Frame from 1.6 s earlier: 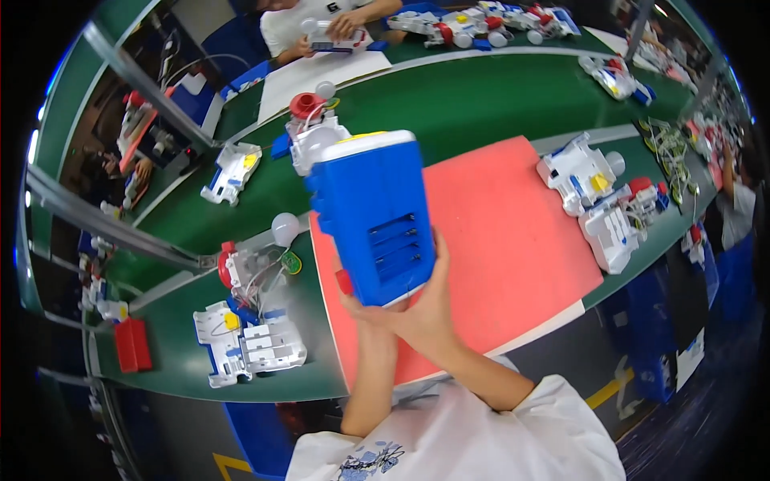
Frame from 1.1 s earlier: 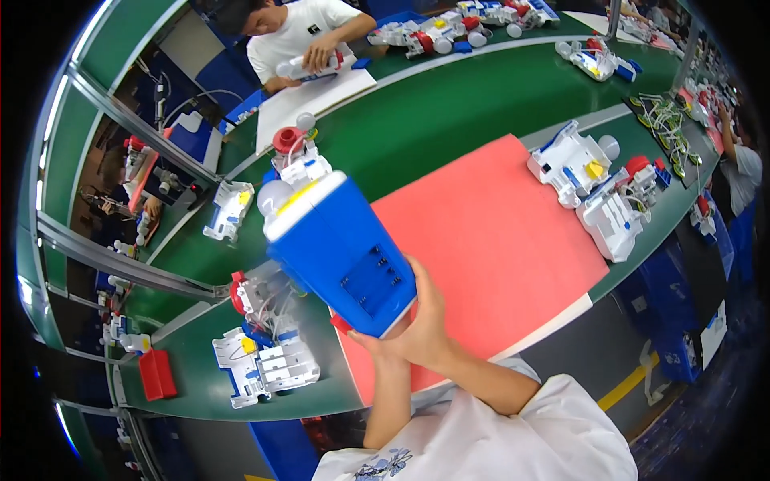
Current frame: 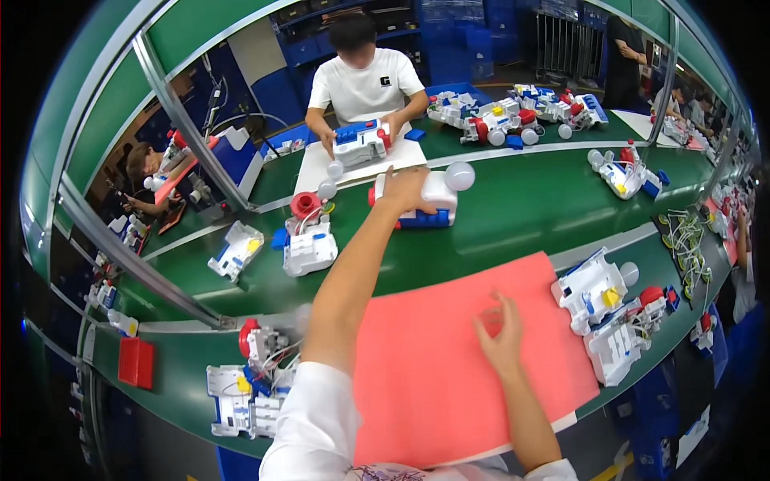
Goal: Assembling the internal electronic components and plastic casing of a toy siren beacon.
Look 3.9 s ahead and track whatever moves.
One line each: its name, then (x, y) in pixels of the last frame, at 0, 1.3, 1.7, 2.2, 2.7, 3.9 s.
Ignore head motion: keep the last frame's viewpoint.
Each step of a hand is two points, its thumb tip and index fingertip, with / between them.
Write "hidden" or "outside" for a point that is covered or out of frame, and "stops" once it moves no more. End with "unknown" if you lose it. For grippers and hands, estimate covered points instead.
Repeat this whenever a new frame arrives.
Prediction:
assembled blue and white toy beacon: (416, 198) (366, 202) stops
white casing half with ribs and circuit board: (309, 249) (301, 254) (291, 249) (282, 266) (478, 355) (457, 346)
white casing cover with yellow piece: (236, 250) (244, 252) (244, 261) (247, 242) (365, 367) (500, 423)
red horn and motor assembly: (306, 207) (287, 213) (275, 217) (300, 204) (435, 278) (469, 319)
translucent white bulb: (327, 190) (327, 190) (294, 191) (335, 236) (380, 281) (490, 256)
round yellow and green speaker: hidden hidden hidden hidden (473, 281) (406, 320)
left hand: (438, 216)/(431, 172) (287, 242)/(265, 253) (293, 240)/(270, 239) (279, 261)/(266, 260) (484, 398)/(441, 368) (473, 337)/(453, 307)
right hand: (479, 318)/(500, 290) (557, 359)/(559, 354) (553, 360)/(555, 356) (513, 360)/(514, 351) (515, 349)/(505, 333) (461, 277)/(465, 235)

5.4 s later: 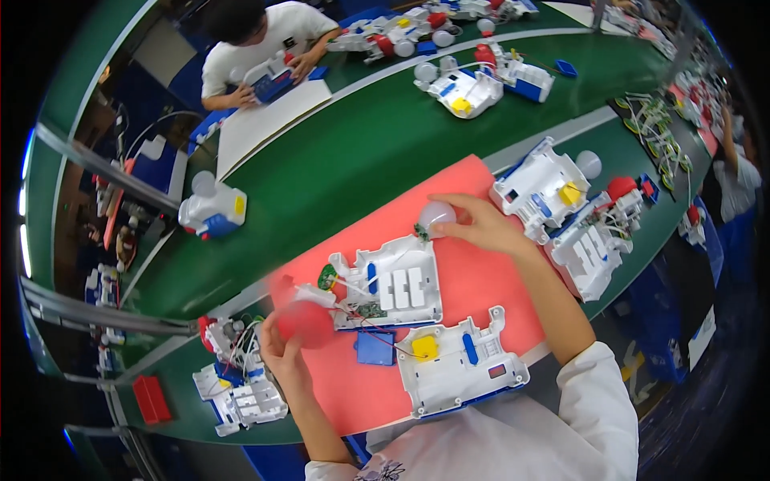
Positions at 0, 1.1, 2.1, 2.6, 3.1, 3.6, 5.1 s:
red horn and motor assembly: (306, 319) (317, 306) (319, 310) (332, 270) (344, 252) (338, 267) (361, 257)
blue battery holder: (375, 348) (375, 348) (375, 348) (375, 348) (367, 342) (474, 359) (464, 352)
round yellow and green speaker: (327, 278) (327, 278) (309, 255) (431, 339) (434, 318) stops
left hand: (297, 331)/(275, 308) (310, 314)/(289, 291) (310, 322)/(293, 296) (330, 264)/(315, 239) (342, 246)/(328, 231) (323, 268)/(342, 245) (395, 290)/(377, 272)
right hand: (439, 228)/(434, 198) (423, 225)/(423, 216) (331, 264)/(318, 248) (438, 349)/(426, 333) (382, 351)/(380, 339) (487, 340)/(482, 318) (359, 273)/(361, 209)

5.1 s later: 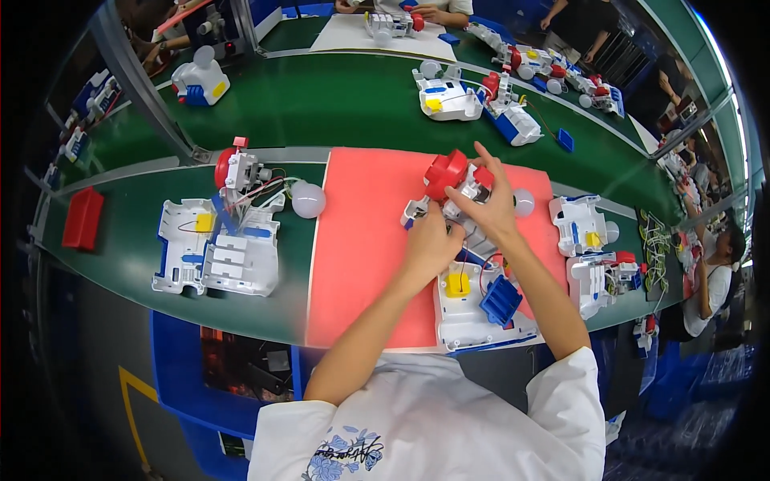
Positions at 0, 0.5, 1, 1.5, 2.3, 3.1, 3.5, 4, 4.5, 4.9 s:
red horn and motor assembly: (454, 180) (439, 190) (447, 184) (432, 188) (435, 188) (423, 209) (421, 215) (399, 191) (416, 199) (417, 203)
left hand: (456, 226)/(439, 205) (440, 243)/(424, 227) (440, 257)/(422, 218) (446, 267)/(434, 253) (409, 201)/(402, 186) (418, 238)/(423, 180) (409, 244)/(420, 184) (388, 197)/(386, 163) (403, 196)/(399, 168) (416, 198)/(412, 173)
right hand: (449, 191)/(476, 146) (434, 207)/(453, 160) (437, 207)/(460, 163) (424, 218)/(444, 162) (421, 221)/(444, 163) (460, 220)/(453, 197) (444, 204)/(419, 174) (449, 221)/(452, 215) (457, 209)/(456, 197) (451, 210)/(450, 195)

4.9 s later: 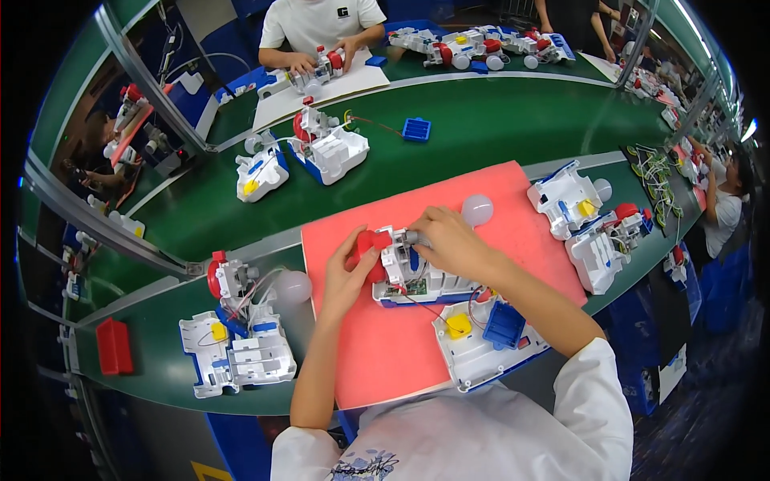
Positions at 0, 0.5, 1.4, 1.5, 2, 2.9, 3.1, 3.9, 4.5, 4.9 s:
red horn and motor assembly: (383, 255) (389, 252) (400, 258) (400, 258) (392, 288) (390, 259) (380, 258) (393, 259) (377, 259) (377, 259)
left hand: (377, 252)/(368, 227) (390, 250)/(379, 224) (392, 247)/(391, 227) (392, 246)/(393, 228) (399, 300)/(380, 247) (385, 241)/(390, 218) (398, 252)/(404, 244) (405, 228)/(410, 212) (369, 193)/(368, 179) (193, 194)/(180, 205)
right hand: (419, 247)/(414, 232) (400, 276)/(391, 226) (414, 288)/(395, 241) (415, 290)/(393, 244) (441, 306)/(416, 250) (473, 215)/(474, 184) (470, 241)/(465, 211) (415, 282)/(420, 246) (419, 266)/(427, 239) (533, 262)/(536, 246)

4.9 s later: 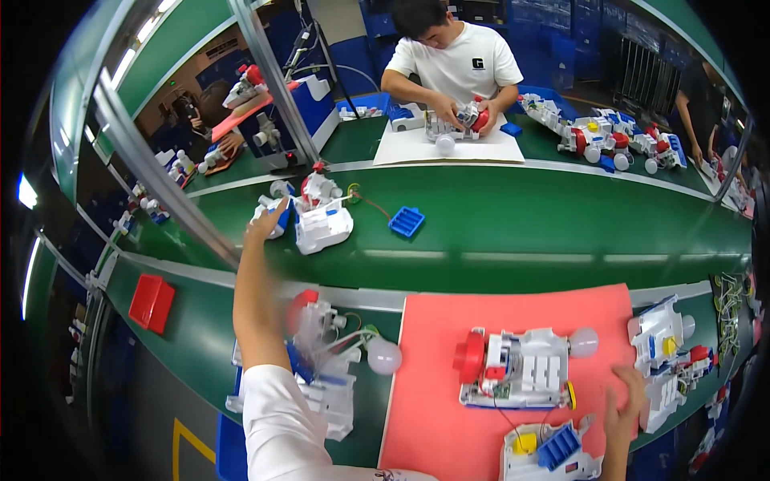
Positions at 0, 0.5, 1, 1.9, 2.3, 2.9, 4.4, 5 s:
red horn and motor assembly: (481, 357) (481, 357) (481, 357) (481, 357) (481, 357) (481, 357) (461, 355) (463, 354)
round yellow and green speaker: (571, 396) (571, 396) (571, 396) (571, 396) (571, 396) (571, 396) (561, 389) (564, 379)
open toy beacon kit with both casing halves: (307, 219) (302, 216) (324, 201) (715, 246) (726, 253) (675, 325) (665, 314) (665, 314)
white casing half with red horn: (669, 388) (669, 388) (669, 388) (684, 383) (709, 362) (677, 374) stops
white casing cover with yellow piece: (657, 335) (657, 335) (657, 335) (657, 335) (657, 335) (675, 304) hidden hidden
left hand: (287, 202)/(269, 205) (287, 219)/(273, 201) (309, 200)/(302, 201) (716, 271)/(705, 242) (713, 264)/(705, 228) (640, 349)/(640, 311) (461, 348)/(464, 320) (508, 380)/(507, 354)
right hand: (607, 389)/(615, 373) (613, 409)/(607, 413) (603, 411)/(600, 414) (632, 389)/(665, 381) (674, 359)/(696, 357) (650, 325)/(666, 315) (555, 412)/(555, 392) (565, 334)/(561, 313)

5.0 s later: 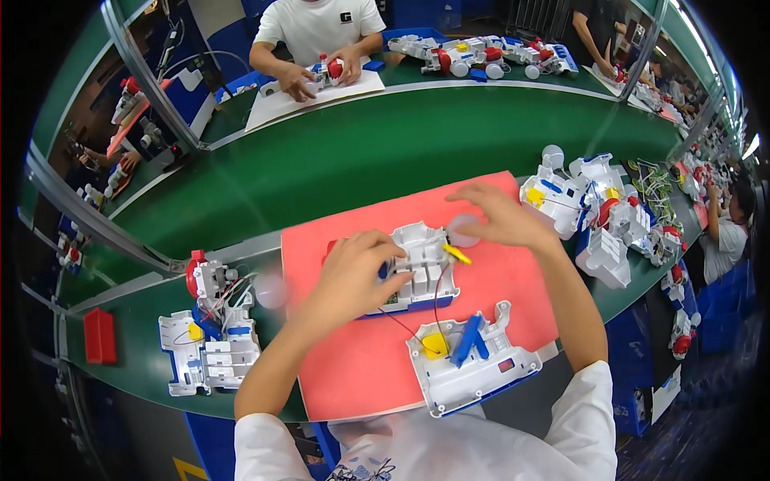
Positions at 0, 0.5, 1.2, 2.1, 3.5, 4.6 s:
red horn and motor assembly: (349, 262) (358, 265) (364, 265) (365, 268) (348, 265) (348, 265)
translucent white bulb: (464, 230) (429, 206) (443, 208) stops
round yellow and green speaker: (456, 254) (456, 254) (456, 254) (456, 254) (455, 281) (460, 266)
left hand: (406, 282)/(399, 257) (359, 261)/(363, 247) (338, 261)/(351, 248) (342, 252)/(355, 247) (414, 305)/(411, 279) (455, 419)/(451, 404)
right hand: (457, 228)/(449, 210) (424, 221)/(414, 198) (452, 211)/(445, 185) (440, 214)/(436, 195) (456, 305)/(441, 268) (451, 291)/(452, 256)

